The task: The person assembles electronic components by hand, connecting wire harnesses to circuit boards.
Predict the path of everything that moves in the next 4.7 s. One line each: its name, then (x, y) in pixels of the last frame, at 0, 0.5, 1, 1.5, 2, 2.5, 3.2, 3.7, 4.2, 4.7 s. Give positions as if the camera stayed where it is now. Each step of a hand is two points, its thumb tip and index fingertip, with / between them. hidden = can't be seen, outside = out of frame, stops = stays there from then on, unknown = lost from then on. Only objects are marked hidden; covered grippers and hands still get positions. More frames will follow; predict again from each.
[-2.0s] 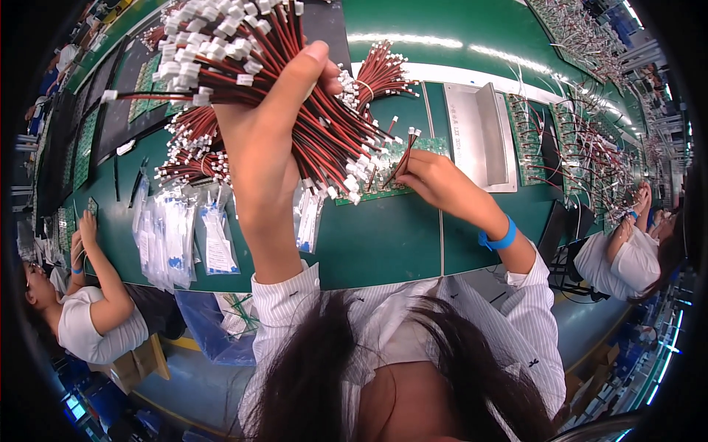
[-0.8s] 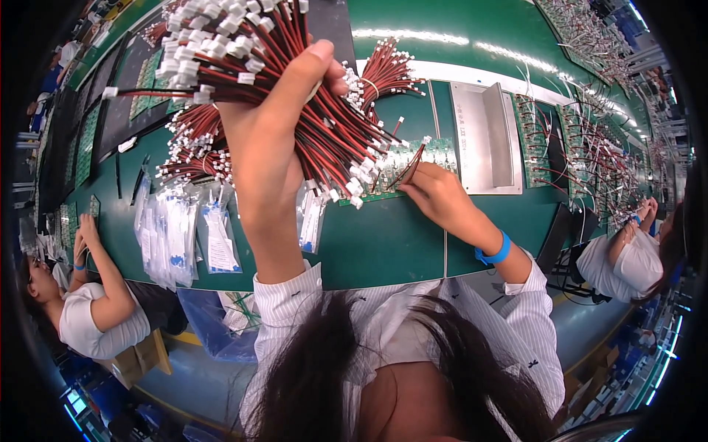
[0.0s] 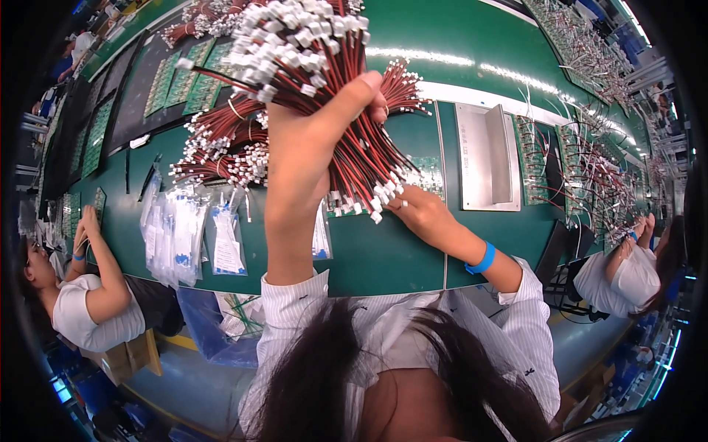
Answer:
bundle of red and black wires: (332, 116) (403, 139) (424, 154) (432, 151) (394, 130) (366, 118) (366, 117) (360, 112) (382, 119) (390, 124)
red and black wire with white plugs: hidden hidden (466, 127) (527, 82) (490, 108) (465, 126) (469, 114) (464, 104) (499, 120) (517, 122)
left hand: (372, 76)/(371, 82) (447, 132)/(437, 124) (474, 165)/(458, 127) (466, 174)/(445, 129) (426, 92)/(430, 86) (382, 76)/(403, 78) (391, 83)/(396, 78) (389, 84)/(388, 72) (421, 105)/(431, 91) (430, 110)/(425, 102)
right hand: (399, 212)/(393, 204) (462, 185)/(479, 157) (473, 117)/(474, 89) (603, 61)/(577, 28) (544, 155)/(544, 133) (514, 166)/(507, 150) (523, 145)/(510, 130) (518, 144)/(517, 127) (461, 108)/(448, 95) (464, 110)/(459, 101)

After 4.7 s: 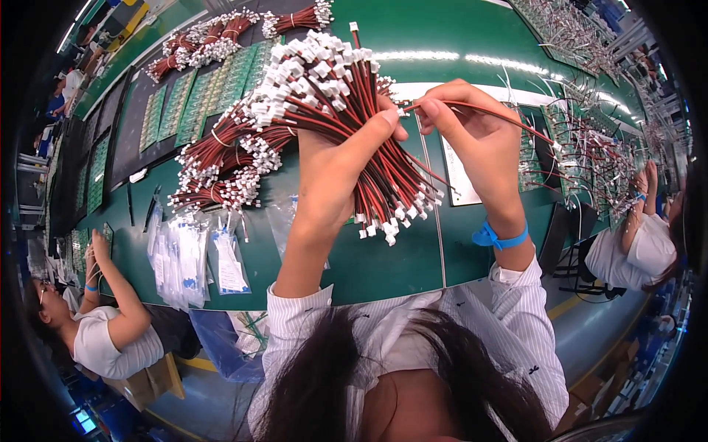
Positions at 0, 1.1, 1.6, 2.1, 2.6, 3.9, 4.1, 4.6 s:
bundle of red and black wires: (354, 135) (279, 132) (294, 130) (343, 137) (345, 139) (365, 158) stops
red and black wire with white plugs: (485, 110) (414, 218) (415, 219) hidden hidden hidden hidden hidden
red and black wire with white plugs: hidden hidden (377, 147) (410, 184) (411, 166) (440, 251) (445, 240) (489, 151)
red and black wire with white plugs: hidden hidden hidden hidden hidden (417, 117) (409, 85) (409, 88)
left hand: (391, 115)/(386, 107) (281, 90)/(283, 87) (303, 90)/(304, 86) (367, 113)/(368, 108) (372, 111)/(373, 102) (391, 151)/(403, 128) (379, 137)/(394, 116) (374, 138)/(397, 110)
right hand: (427, 108)/(422, 100) (395, 208)/(390, 200) (396, 209)/(391, 199) (430, 169)/(424, 157) (446, 193)/(458, 195) (508, 109)/(426, 88) (439, 154)/(430, 129) (457, 168)/(450, 163)

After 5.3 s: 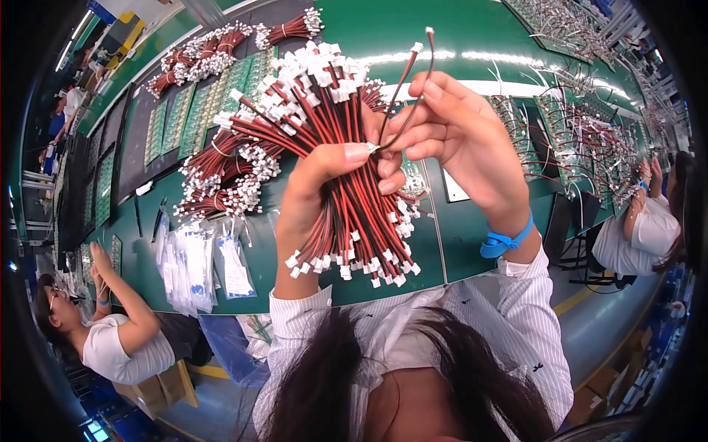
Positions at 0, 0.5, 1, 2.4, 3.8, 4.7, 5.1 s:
bundle of red and black wires: (343, 160) (334, 155) (350, 155) (274, 158) (269, 155) (341, 163) (311, 161)
red and black wire with white plugs: (415, 107) (425, 99) (432, 92) (479, 193) (424, 189) (413, 177) (413, 177)
red and black wire with white plugs: (394, 96) (367, 86) (390, 92) (324, 92) (294, 83) (411, 127) (432, 128)
left hand: (354, 147)/(373, 129) (340, 129)/(360, 122) (388, 143)/(387, 132) (320, 152)/(320, 127) (291, 137)/(303, 127) (386, 185)/(393, 146) (342, 158)/(365, 131)
right hand: (442, 81)/(410, 94) (452, 79)/(419, 88) (443, 91)/(424, 82) (481, 220)/(481, 212) (406, 204)/(403, 199) (427, 73)/(407, 81) (540, 113)/(513, 97)

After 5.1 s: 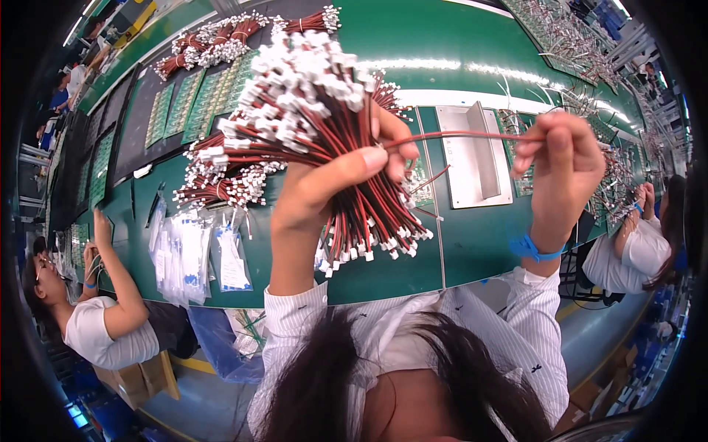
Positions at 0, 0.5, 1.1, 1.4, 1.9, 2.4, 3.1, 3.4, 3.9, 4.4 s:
bundle of red and black wires: (337, 155) (316, 144) (349, 140) (355, 139) (307, 136) (342, 138) (352, 135) (359, 137) (367, 142) (317, 132)
red and black wire with white plugs: (459, 135) (416, 154) (413, 160) (423, 203) (449, 153) (456, 145) (458, 115) (466, 115) (467, 106) (493, 153)
left hand: (372, 155)/(392, 131) (342, 128)/(344, 106) (395, 129)/(387, 114) (401, 132)/(395, 117) (339, 113)/(337, 83) (390, 116)/(388, 111) (396, 127)/(390, 123) (405, 132)/(400, 126) (411, 137)/(407, 127) (354, 111)/(354, 110)
right hand: (557, 131)/(533, 114) (477, 182)/(464, 173) (429, 175)/(417, 185) (443, 190)/(435, 188) (438, 180)/(435, 179) (462, 160)/(455, 154) (501, 120)/(478, 115) (429, 125)/(420, 113) (445, 119)/(435, 116) (462, 168)/(462, 163)

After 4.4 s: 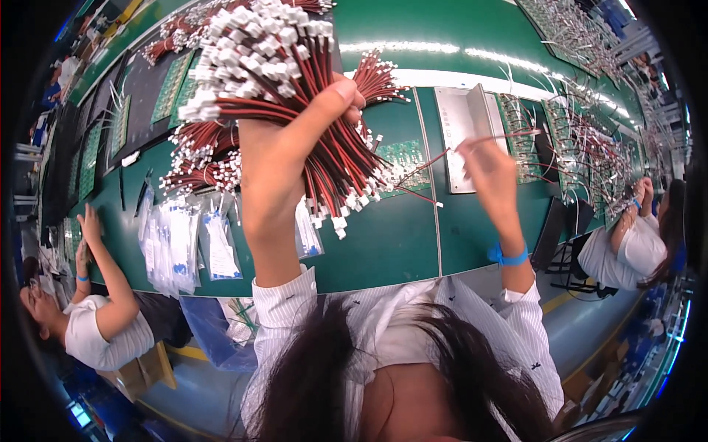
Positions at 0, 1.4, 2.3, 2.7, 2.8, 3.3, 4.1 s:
bundle of red and black wires: (304, 110) (304, 116) (366, 135) (393, 156) (394, 153) (401, 149) (406, 152)
red and black wire with white plugs: (496, 137) (428, 169) (438, 157) stops
red and black wire with white plugs: hidden hidden hidden hidden hidden (435, 122) (475, 94)
left hand: (346, 87)/(346, 86) (339, 86)/(341, 86) (415, 131)/(404, 126) (445, 147)/(425, 122) (447, 150)/(427, 123) (452, 147)/(438, 132) (427, 110)/(447, 126)
right hand: (461, 152)/(461, 147) (418, 187)/(417, 182) (504, 155)/(506, 149) (424, 122)/(413, 93) (423, 113)/(416, 89) (456, 106)/(450, 80) (543, 49)/(523, 32)

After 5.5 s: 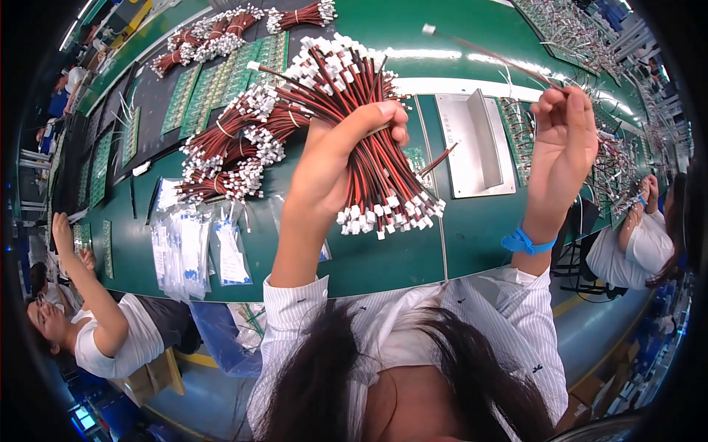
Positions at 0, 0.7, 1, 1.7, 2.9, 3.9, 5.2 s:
bundle of red and black wires: (365, 133) (372, 137) (376, 136) (378, 139) (284, 129) (292, 131) (245, 230)
green circuit board panel: (416, 171) (416, 171) (416, 171) (416, 171) (416, 171) (389, 184) (404, 204)
red and black wire with white plugs: (421, 202) (421, 202) (421, 202) (421, 202) (421, 202) (415, 201) (440, 260)
red and black wire with white plugs: (436, 162) (436, 162) (436, 162) (436, 162) (436, 162) (431, 169) (454, 252)
red and black wire with white plugs: (438, 161) (438, 161) (438, 161) (438, 161) (438, 161) (433, 166) (457, 252)
red and black wire with white plugs: (498, 57) (476, 108) (481, 102) (496, 120) (455, 174) (440, 178) (446, 237)
left hand: (381, 101)/(394, 111) (402, 117)/(402, 114) (408, 123)/(407, 118) (416, 133)/(414, 122) (295, 87)/(305, 100) (328, 99)/(329, 98) (260, 231)/(227, 221)
right hand: (583, 104)/(565, 87) (559, 99)/(538, 91) (542, 103)/(523, 89) (457, 125)/(446, 116) (435, 188)/(433, 184) (417, 196)/(408, 150) (419, 243)/(436, 203)

